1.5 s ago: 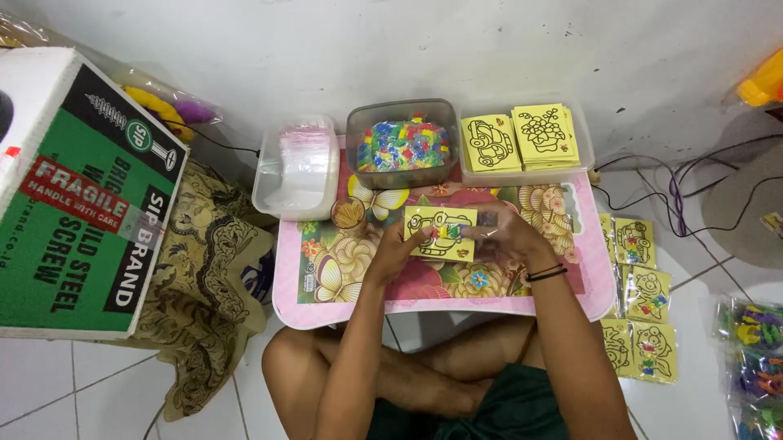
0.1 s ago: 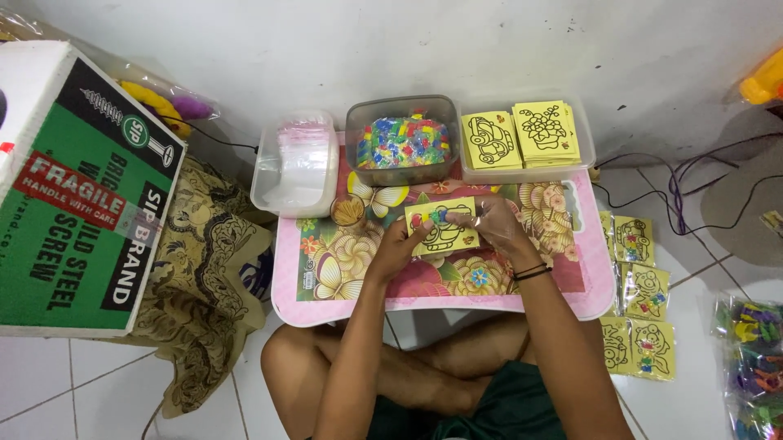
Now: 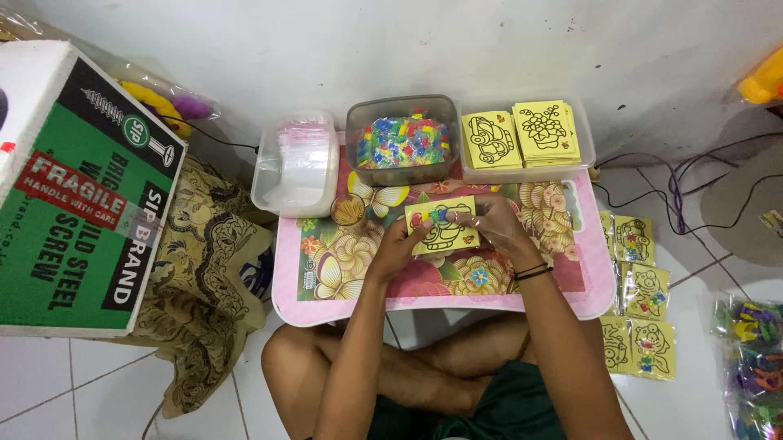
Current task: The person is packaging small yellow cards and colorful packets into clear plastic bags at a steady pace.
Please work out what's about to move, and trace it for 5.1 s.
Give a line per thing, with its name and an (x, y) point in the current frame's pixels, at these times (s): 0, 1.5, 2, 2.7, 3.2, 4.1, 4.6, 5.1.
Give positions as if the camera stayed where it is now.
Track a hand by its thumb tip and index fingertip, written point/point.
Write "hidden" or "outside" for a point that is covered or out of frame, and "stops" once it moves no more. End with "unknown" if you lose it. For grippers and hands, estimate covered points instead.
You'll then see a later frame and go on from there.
clear bag with yellow car card and colorful packet: (443, 226) (441, 213) (429, 216) (445, 212) (445, 212) (431, 217) stops
thin wooden stick: hidden hidden (429, 172) hidden hidden (473, 204) hidden hidden
left hand: (425, 224)/(433, 227) (415, 223)/(415, 204) (412, 215)/(421, 218) (415, 228)/(418, 210) (411, 233)/(419, 213) (412, 213)/(418, 220) (410, 211)/(416, 217) (426, 226)/(423, 213)
right hand: (450, 220)/(455, 215) (359, 222)/(354, 218) (446, 160)/(446, 161) (356, 198)/(353, 194) (356, 198)/(354, 193) (480, 201)/(480, 196) (458, 207)/(461, 200) (468, 202)/(466, 221)

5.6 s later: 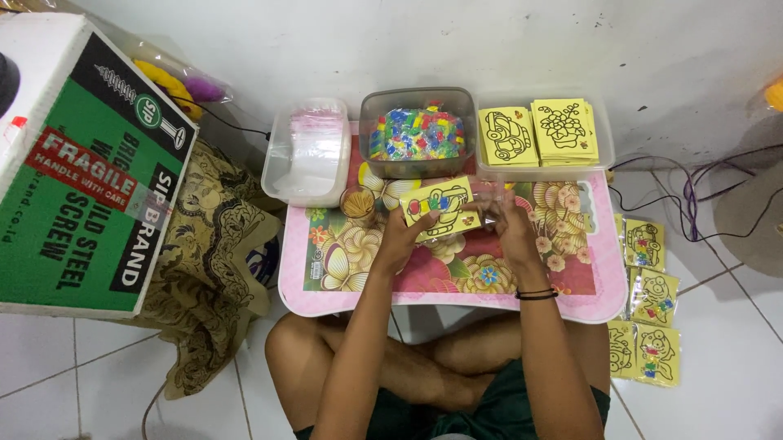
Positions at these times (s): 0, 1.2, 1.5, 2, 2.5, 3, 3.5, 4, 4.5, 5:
clear bag with yellow car card and colorful packet: (442, 210) (453, 214) (446, 215) (449, 225) (454, 230) (461, 230) (463, 228) (465, 225) (587, 237) (714, 303)
right hand: (514, 187)/(469, 202) (477, 204)/(499, 161) (485, 201)/(495, 166) (472, 208)/(495, 159) (476, 211)/(477, 202) (492, 196)/(487, 207) (485, 208)/(499, 181) (483, 209)/(487, 193) (623, 227)/(625, 214) (753, 306)/(761, 298)

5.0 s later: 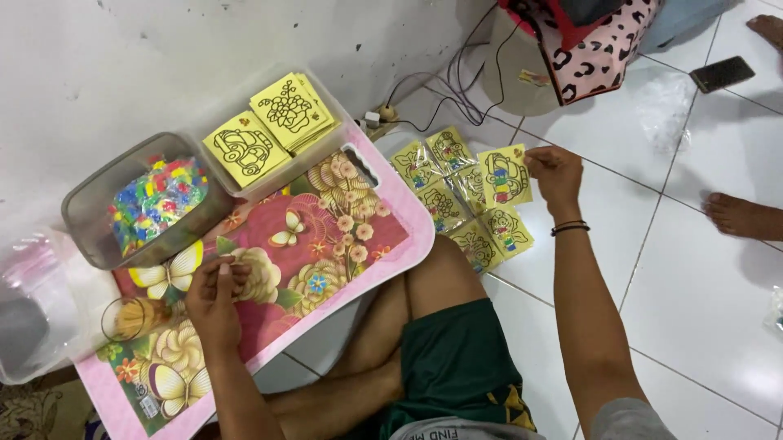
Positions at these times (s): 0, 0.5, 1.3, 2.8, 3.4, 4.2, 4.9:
clear bag with yellow car card and colorful packet: (505, 176) (460, 152) (447, 138) hidden hidden hidden hidden
clear plastic bag: hidden hidden hidden outside outside (42, 265) (244, 277)
left hand: (223, 266)/(231, 259) (230, 269)/(236, 261) (230, 268)/(236, 258) (235, 281)/(237, 276) (234, 280)/(223, 258) (221, 278)/(227, 274) (184, 284)/(199, 264)
right hand: (527, 161)/(526, 152) (481, 145)/(471, 132) (464, 133)/(460, 122) (18, 386)/(9, 382) outside (3, 248)/(4, 245) (284, 263)/(288, 254)

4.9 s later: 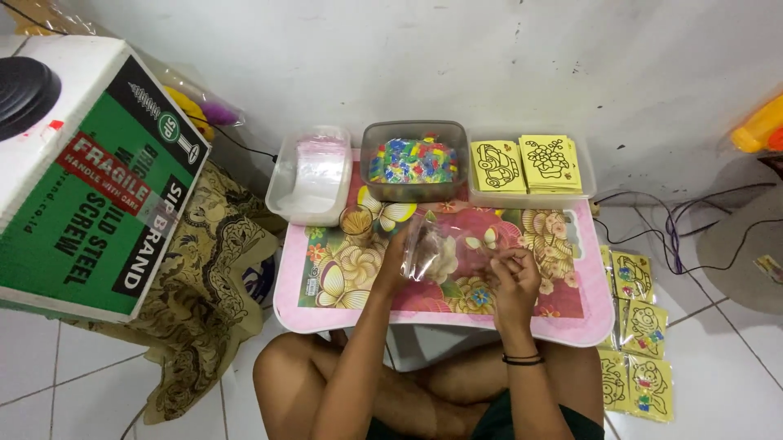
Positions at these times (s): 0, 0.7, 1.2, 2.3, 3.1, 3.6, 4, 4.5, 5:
clear plastic bag: (450, 248) (459, 241) (449, 254) (464, 235) (468, 239) (466, 238) (466, 247) (460, 257) (446, 265)
yellow card with car drawing: (497, 165) (497, 165) (497, 165) (497, 165) (503, 158) (526, 135) (508, 206) (513, 218) (501, 205)
left hand: (419, 224)/(432, 218) (432, 238)/(439, 245) (440, 235)/(444, 248) (452, 244)/(444, 248) (452, 243)/(443, 246) (449, 242)/(443, 245) (449, 244)/(447, 248) stops
right hand: (492, 258)/(500, 254) (494, 238)/(489, 223) (465, 231)/(465, 231) (480, 149)/(478, 134) (499, 172)/(497, 127) (538, 134)/(544, 121) (535, 199)/(554, 185) (525, 216)/(526, 215) (516, 212)/(513, 204)

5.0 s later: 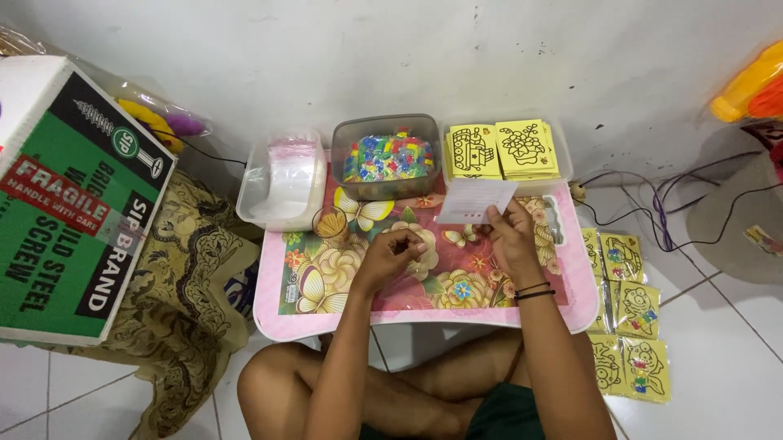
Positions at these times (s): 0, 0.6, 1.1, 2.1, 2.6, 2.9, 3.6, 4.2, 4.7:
clear plastic bag: (422, 266) (415, 262) (417, 263) (435, 228) (435, 225) (439, 224) (439, 230) (440, 227) (438, 223)
yellow card with car drawing: (476, 202) (460, 223) (458, 236) (455, 226) (445, 223) (431, 223) (422, 231) stops
left hand: (424, 249)/(423, 252) (422, 243)/(424, 257) (422, 244)/(426, 253) (372, 220)/(407, 208) (417, 237)/(414, 234) (418, 238)/(417, 226) (416, 239)/(413, 236) stops
right hand: (491, 208)/(488, 200) (477, 212)/(473, 204) (470, 225)/(466, 223) (483, 238)/(480, 236) (465, 228)/(467, 212) (464, 221)/(478, 199) (481, 217)/(484, 197) (479, 220)/(487, 189) (483, 216)/(499, 184)

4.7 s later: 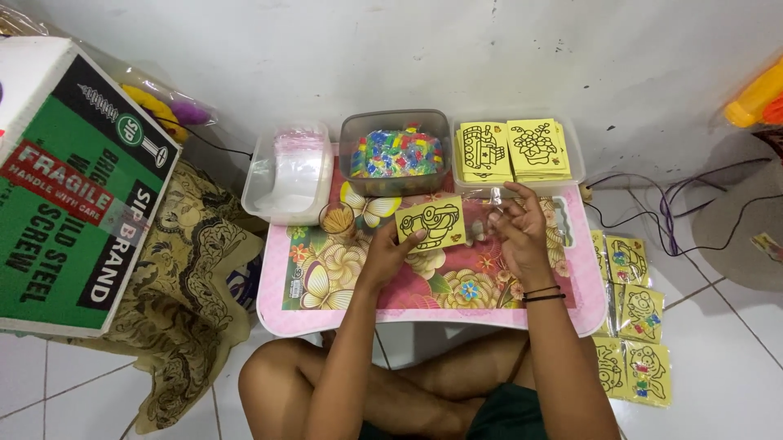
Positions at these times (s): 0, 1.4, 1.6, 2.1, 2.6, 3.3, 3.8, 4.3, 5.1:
clear plastic bag: (447, 221) (429, 224) (431, 225) (432, 225) (434, 223) (441, 229) (444, 231) (442, 234) (447, 241)
yellow card with car drawing: (431, 224) (421, 225) (422, 226) (419, 225) (420, 224) (425, 231) (429, 234) (431, 234) (435, 239)
strip of colorful packets: hidden hidden (410, 140) (419, 143) (528, 188) (460, 222) (437, 235) (422, 228) (424, 228)
right hand: (492, 216)/(510, 183) (428, 152)/(416, 154) (423, 155)/(419, 156) (428, 147)/(424, 141) (533, 187)/(535, 176) (475, 218)/(478, 212) (451, 232)/(459, 196) (441, 219)/(449, 227) (443, 237)/(446, 230)

